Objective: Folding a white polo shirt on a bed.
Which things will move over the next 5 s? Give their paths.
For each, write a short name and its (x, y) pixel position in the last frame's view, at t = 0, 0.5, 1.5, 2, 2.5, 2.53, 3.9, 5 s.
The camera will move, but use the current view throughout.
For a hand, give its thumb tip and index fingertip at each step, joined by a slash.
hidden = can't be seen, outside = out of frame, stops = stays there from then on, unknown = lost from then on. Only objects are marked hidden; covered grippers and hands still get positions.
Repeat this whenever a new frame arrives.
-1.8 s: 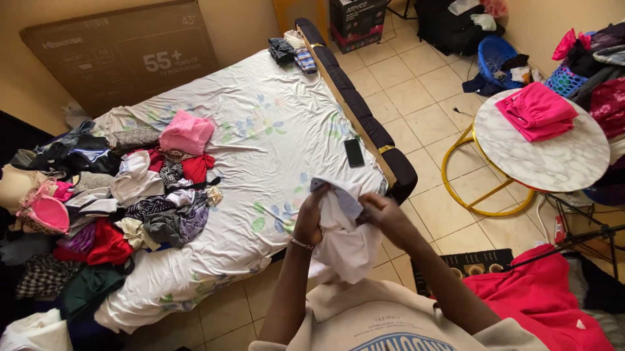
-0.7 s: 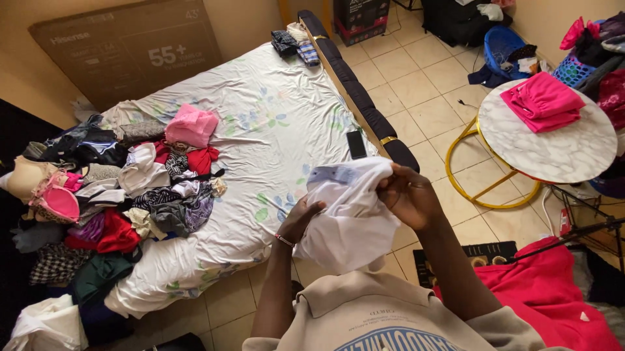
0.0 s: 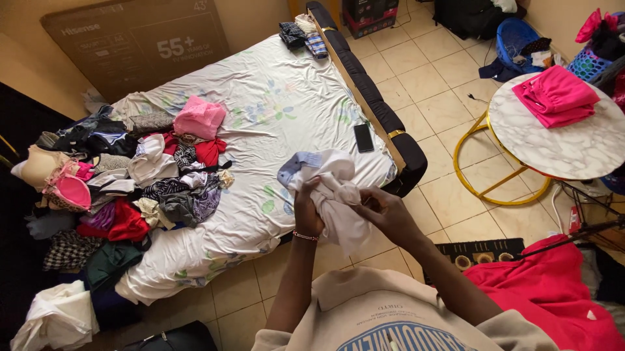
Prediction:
white polo shirt: (334, 195) (342, 195) (354, 186) (377, 204) (328, 194) (326, 195) (337, 198) (359, 188)
left hand: (313, 183)/(320, 176) (312, 176)/(326, 170) (313, 196)/(321, 189) (359, 190)/(359, 182) (282, 168)/(285, 165) (285, 168)/(289, 165) (286, 179)/(292, 182) (285, 194)/(286, 192)
right hand: (355, 207)/(355, 196) (383, 188)/(380, 179) (408, 155)/(398, 163) (379, 170)/(374, 171) (391, 176)/(393, 175) (387, 177)/(388, 174) (361, 189)/(358, 186) (431, 137)/(420, 133)

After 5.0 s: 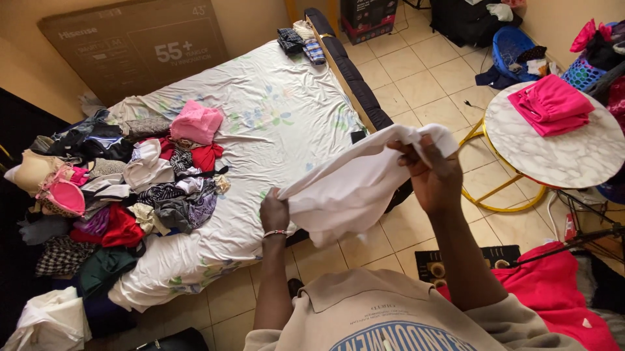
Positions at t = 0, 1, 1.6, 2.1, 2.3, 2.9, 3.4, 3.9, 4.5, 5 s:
white polo shirt: (356, 187) (360, 212) (322, 183) (346, 202) (362, 187) (334, 198) (352, 208) (366, 226) (343, 209) (361, 202)
left hand: (283, 192)/(283, 191) (355, 195)/(363, 185) (309, 177)/(311, 164) (302, 195)/(308, 195) (323, 180)/(334, 182) (308, 176)/(320, 171) (316, 201)/(315, 194) (360, 201)/(356, 189) (353, 200)/(346, 190) (342, 208)/(342, 198)
right hand: (428, 137)/(418, 133) (366, 170)/(358, 165) (374, 181)/(367, 180) (348, 186)/(338, 182) (325, 216)/(325, 201) (347, 200)/(340, 200) (358, 179)/(352, 177) (363, 185)/(360, 181) (364, 182)/(366, 169) (377, 169)/(379, 161)

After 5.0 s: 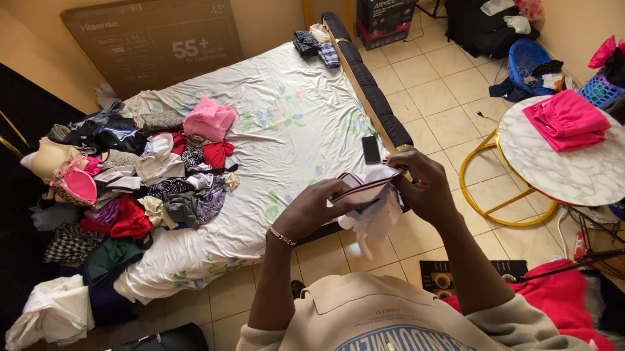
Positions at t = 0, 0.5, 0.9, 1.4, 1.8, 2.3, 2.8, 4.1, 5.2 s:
white polo shirt: (371, 205) (362, 206) (332, 211) (353, 216) (366, 208) (354, 214) (332, 229) (364, 220) (403, 196)
left hand: (351, 210)/(351, 200) (326, 182)/(330, 179) (324, 180)/(326, 180) (335, 210)/(329, 208) (322, 226)/(326, 224) (335, 187)/(339, 192) (306, 186)/(317, 186) (323, 203)/(325, 198) (377, 202)/(378, 204)
right hand: (388, 172)/(391, 164) (407, 163)/(416, 161) (373, 188)/(367, 195) (369, 187)/(359, 183) (390, 171)/(381, 166) (382, 185)/(376, 180) (357, 214)/(347, 223) (387, 177)/(366, 182) (436, 145)/(413, 152)

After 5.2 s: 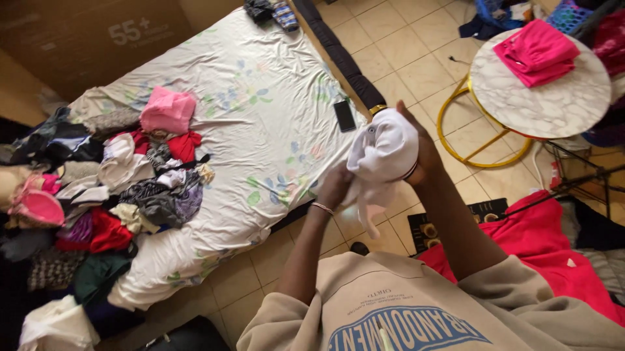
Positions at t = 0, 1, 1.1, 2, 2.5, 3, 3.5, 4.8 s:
white polo shirt: (379, 161) (366, 172) (364, 172) (325, 185) (322, 194) (302, 178) (285, 176) (306, 187)
left hand: (355, 171)/(356, 172) (344, 175)/(337, 159) (336, 171)/(331, 161) (307, 174)/(308, 176) (297, 159)/(302, 161) (234, 191)/(210, 161) (163, 215)/(159, 208) (299, 192)/(301, 186)
right hand: (406, 104)/(383, 115) (409, 102)/(391, 108) (409, 103)/(393, 108) (361, 180)/(351, 157) (346, 189)/(337, 170) (390, 108)/(385, 106) (389, 97)/(386, 85) (310, 184)/(310, 160)

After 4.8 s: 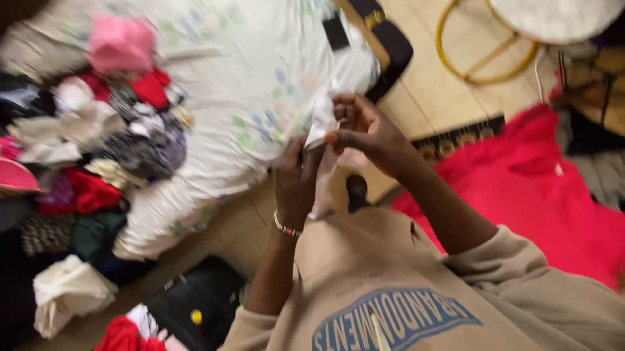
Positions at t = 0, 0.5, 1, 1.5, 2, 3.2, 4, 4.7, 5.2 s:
white polo shirt: (325, 137) (305, 131) (301, 157) (270, 242) (284, 239) (283, 214) (274, 195) (318, 178) (303, 196)
left hand: (316, 142)/(317, 135) (303, 148)/(309, 147) (288, 158)/(298, 167) (269, 208)/(274, 204) (285, 214)/(287, 213) (296, 224)/(297, 223) (251, 152)/(260, 161) (263, 129)/(272, 111) (262, 158)/(263, 146)
right hand: (333, 134)/(328, 101) (321, 144)/(324, 136) (321, 154)/(323, 146) (293, 211)/(293, 203) (312, 202)/(313, 198) (292, 222)/(291, 229) (274, 203)/(279, 179) (283, 142)/(280, 125) (288, 147)/(290, 140)

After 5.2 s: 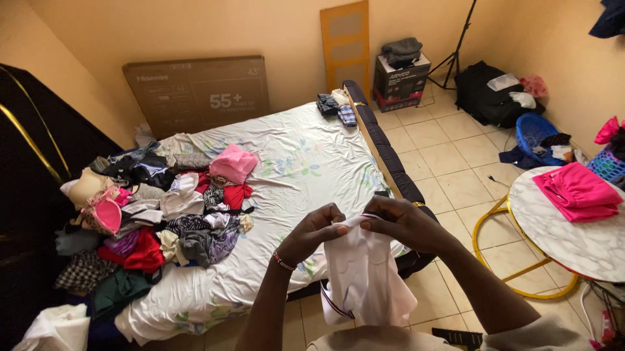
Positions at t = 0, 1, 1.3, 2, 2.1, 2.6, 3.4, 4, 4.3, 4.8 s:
white polo shirt: (363, 271) (319, 281) (338, 256) (302, 248) (293, 255) (316, 280) (315, 244) (275, 252) (272, 246) (283, 253)
left hand: (343, 230)/(342, 227) (313, 271)/(310, 241) (297, 257)/(296, 251) (254, 221)/(250, 209) (279, 230)/(274, 221) (298, 284)/(292, 263) (226, 229)/(234, 220) (163, 241)/(161, 231) (167, 250)/(166, 243) (178, 276)/(181, 277)
right hand: (365, 226)/(366, 224) (321, 232)/(311, 200) (353, 208)/(353, 171) (396, 240)/(396, 213) (335, 275)/(345, 223) (315, 231)/(301, 224) (374, 223)/(373, 222) (389, 206)/(386, 202) (387, 194)/(386, 192) (385, 217)/(388, 223)

